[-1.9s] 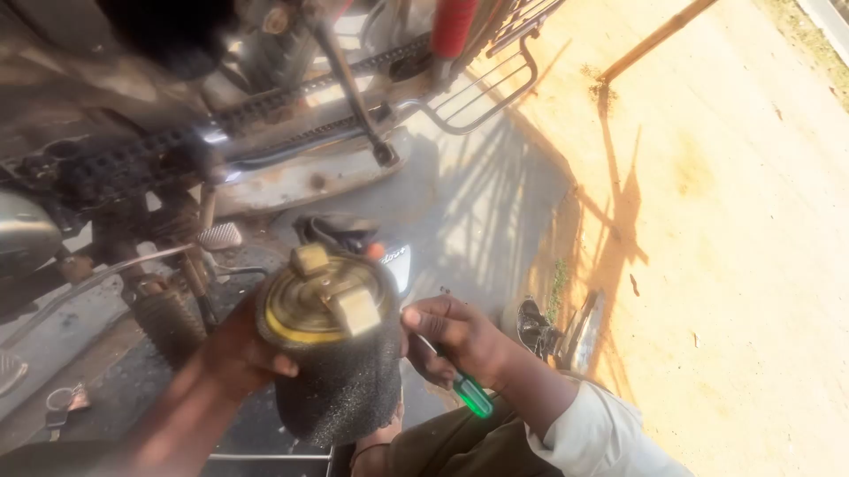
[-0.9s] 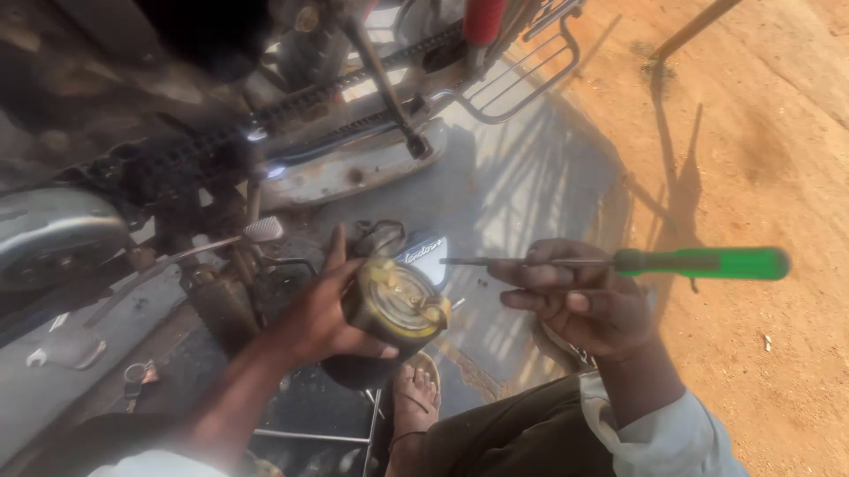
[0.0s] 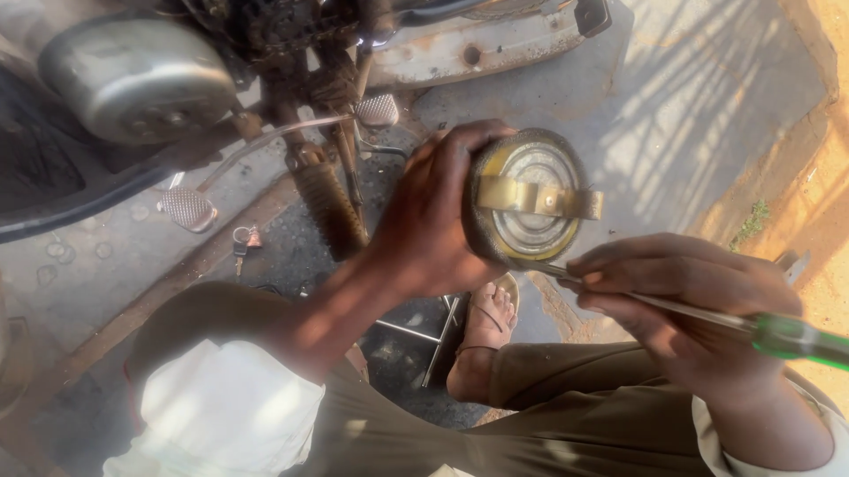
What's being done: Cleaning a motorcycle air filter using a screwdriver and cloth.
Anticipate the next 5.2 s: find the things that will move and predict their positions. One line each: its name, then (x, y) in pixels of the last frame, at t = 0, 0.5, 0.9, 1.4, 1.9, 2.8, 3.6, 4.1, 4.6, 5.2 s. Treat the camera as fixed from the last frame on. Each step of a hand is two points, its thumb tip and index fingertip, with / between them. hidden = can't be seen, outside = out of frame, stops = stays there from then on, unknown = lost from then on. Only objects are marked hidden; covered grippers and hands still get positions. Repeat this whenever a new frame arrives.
black foam air filter with yellow rim: (528, 199) (531, 200) (537, 199) (537, 197) (541, 203) (534, 201) (514, 188) (515, 189) (523, 189) (535, 232)
green-handled screwdriver: (749, 329) (736, 381) (712, 368) (685, 383) (741, 352) (741, 356) (722, 384) (651, 386) (774, 338) outside
left hand: (528, 265)/(495, 132) (529, 269)/(500, 134) (539, 265)/(504, 130) (535, 268)/(509, 127) (534, 266)/(513, 139) (533, 271)/(507, 137) (520, 252)/(486, 121) (516, 251)/(487, 124) (522, 256)/(492, 123) (529, 288)/(542, 179)
right hand: (586, 290)/(589, 277) (596, 282)/(612, 283) (588, 266)/(608, 270) (572, 276)/(588, 271) (591, 263)/(612, 266) (588, 288)/(601, 280) (601, 270)/(617, 272) (585, 266)/(591, 262) (611, 262)/(622, 256) (695, 270)/(689, 260)

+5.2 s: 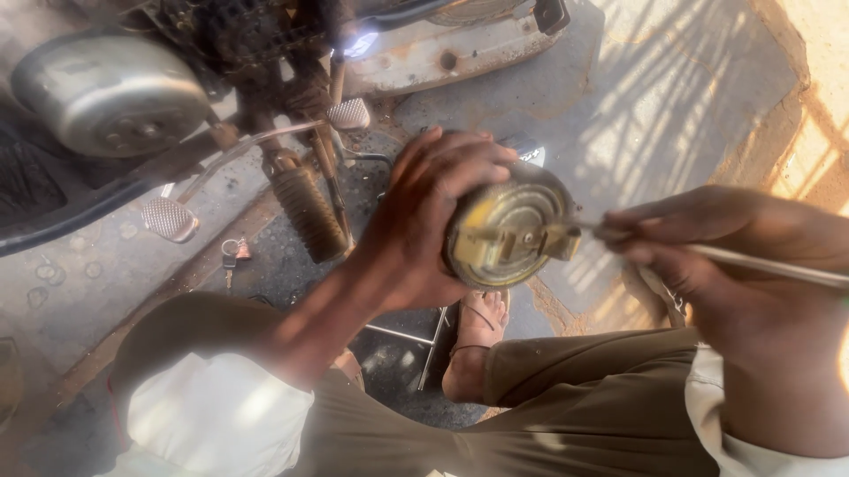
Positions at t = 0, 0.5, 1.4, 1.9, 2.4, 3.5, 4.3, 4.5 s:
green-handled screwdriver: (796, 272) (804, 291) (786, 276) (791, 251) (769, 299) (828, 267) (795, 275) (773, 289)
left hand: (507, 281)/(500, 171) (508, 284)/(516, 184) (501, 278)/(513, 176) (506, 264)/(502, 171) (506, 270)/(517, 183) (515, 278)/(524, 208) (510, 266)/(501, 183) (506, 261)/(509, 187)
right hand: (650, 248)/(645, 238) (610, 241)/(628, 237) (598, 231)/(608, 237) (615, 229)/(622, 220) (614, 238)/(618, 246) (624, 229)/(638, 238) (616, 224)/(641, 230) (580, 220)/(609, 227)

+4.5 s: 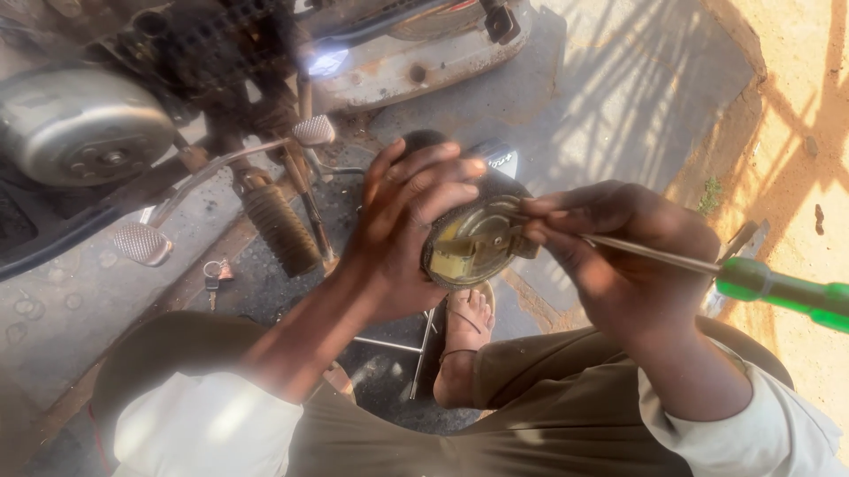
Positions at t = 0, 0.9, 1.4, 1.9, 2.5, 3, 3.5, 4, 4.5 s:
black foam air filter with yellow rim: (468, 220) (458, 199) (465, 205) (460, 207) (463, 205) (454, 189) (446, 180) (434, 174) (449, 183)
green-handled screwdriver: (716, 270) (707, 265) (692, 304) (697, 253) (733, 228) (701, 269) (611, 317) (668, 295) (632, 267)
left hand: (478, 264)/(468, 192) (488, 235)/(457, 185) (491, 245)/(456, 188) (478, 264)/(472, 198) (484, 267)/(476, 201) (470, 235)/(420, 143) (480, 235)/(392, 134) (480, 223)/(384, 130) (483, 236)/(400, 132)
right hand: (538, 219)/(565, 224) (550, 200)/(557, 211) (527, 261)/(530, 261) (551, 269)/(531, 252) (551, 220)/(571, 222) (535, 212)/(548, 211) (517, 216)/(526, 229) (553, 197)/(568, 204) (536, 191)/(544, 197)

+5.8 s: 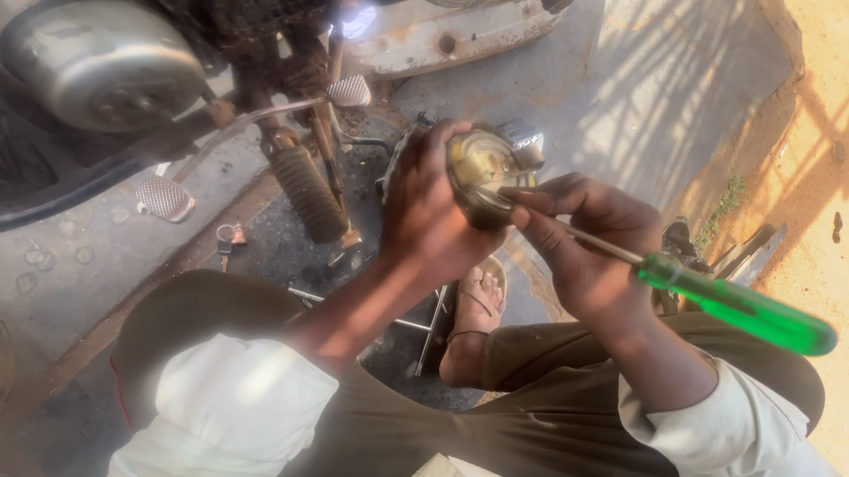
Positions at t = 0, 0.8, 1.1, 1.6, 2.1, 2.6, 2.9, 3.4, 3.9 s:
black foam air filter with yellow rim: (483, 178) (504, 174) (508, 176) (506, 178) (496, 168) (508, 184) (503, 176) (507, 178) (511, 180)
green-handled screwdriver: (642, 262) (664, 340) (699, 344) (640, 360) (713, 311) (740, 278) (785, 278) (758, 241) (761, 243)
left hand: (506, 214)/(463, 124) (516, 222)/(483, 123) (510, 223)/(490, 125) (511, 219)/(488, 125) (506, 218)/(470, 113) (519, 227)/(490, 130) (517, 224)/(479, 125) (519, 221)/(488, 126) (522, 227)/(492, 126)
right hand: (517, 217)/(525, 210) (543, 247)/(560, 250) (566, 245)/(584, 236) (551, 254)/(556, 242) (593, 229)/(606, 238) (598, 191)/(604, 199) (621, 214)/(622, 222) (603, 220)/(606, 218) (599, 217)/(605, 209)

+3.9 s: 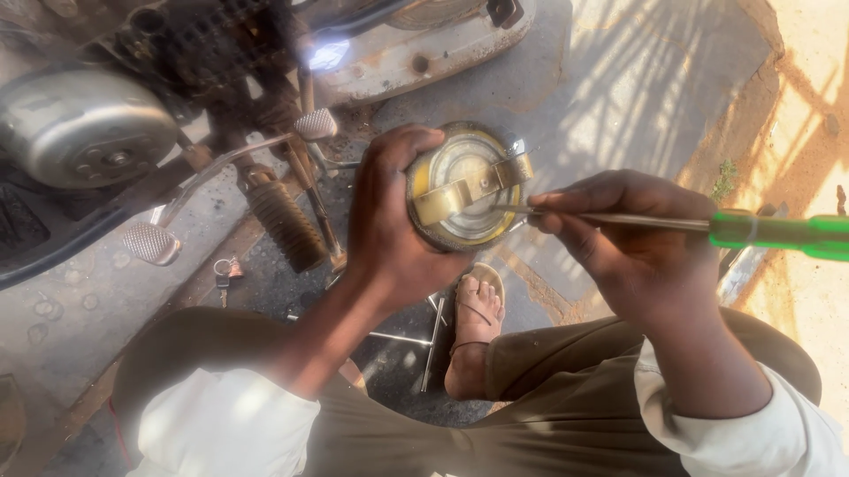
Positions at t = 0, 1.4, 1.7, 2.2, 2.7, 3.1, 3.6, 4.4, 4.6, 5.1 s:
black foam air filter with yellow rim: (464, 187) (468, 203) (461, 201) (460, 201) (461, 202) (463, 204) (472, 211) (489, 266) (482, 248) (420, 160)
green-handled screwdriver: (710, 227) (725, 215) (710, 231) (707, 221) (706, 247) (698, 236) (683, 263) (656, 153) (671, 138) (686, 267)
left hand: (486, 231)/(433, 137) (486, 253)/(471, 155) (487, 244)/(471, 158) (482, 244)/(470, 165) (486, 245)/(468, 158) (491, 247)/(474, 158) (488, 250)/(477, 165) (478, 318)/(507, 203) (478, 301)/(495, 188) (374, 124)/(414, 115)
right hand: (550, 216)/(556, 207) (564, 196)/(566, 196) (548, 205)/(554, 213) (550, 205)/(555, 196) (546, 199)/(557, 190) (546, 191)/(554, 187) (520, 232)/(530, 237) (535, 222)/(536, 208) (562, 175)/(564, 169) (533, 195)/(537, 196)

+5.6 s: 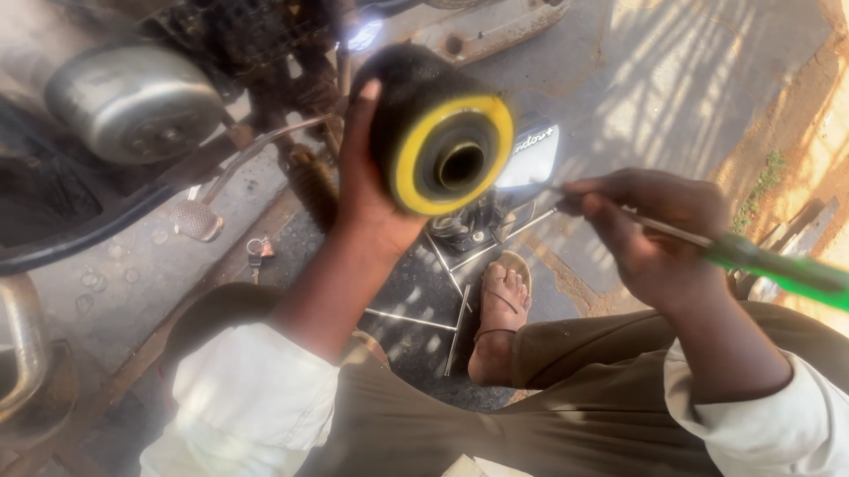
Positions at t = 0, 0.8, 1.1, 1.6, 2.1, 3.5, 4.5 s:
black foam air filter with yellow rim: (432, 130) (398, 97) (398, 87) (420, 85) (412, 75) (415, 102) (441, 111)
green-handled screwdriver: (710, 244) (717, 132) (720, 81) (669, 270) (669, 278) (452, 265) (376, 298)
dark greasy cloth: (458, 228) (458, 228) (458, 228) (458, 228) (458, 228) (458, 228) (535, 115)
left hand: (374, 87)/(426, 87) (306, 88)/(401, 56) (331, 75)/(404, 54) (379, 87)/(425, 60) (404, 105)/(358, 52) (363, 90)/(394, 54) (460, 148)/(453, 106)
right hand: (587, 191)/(575, 193) (512, 200)/(523, 205) (619, 124)/(599, 133) (562, 184)/(545, 174) (586, 178)/(549, 161) (457, 263)/(466, 260) (554, 105)/(562, 66)

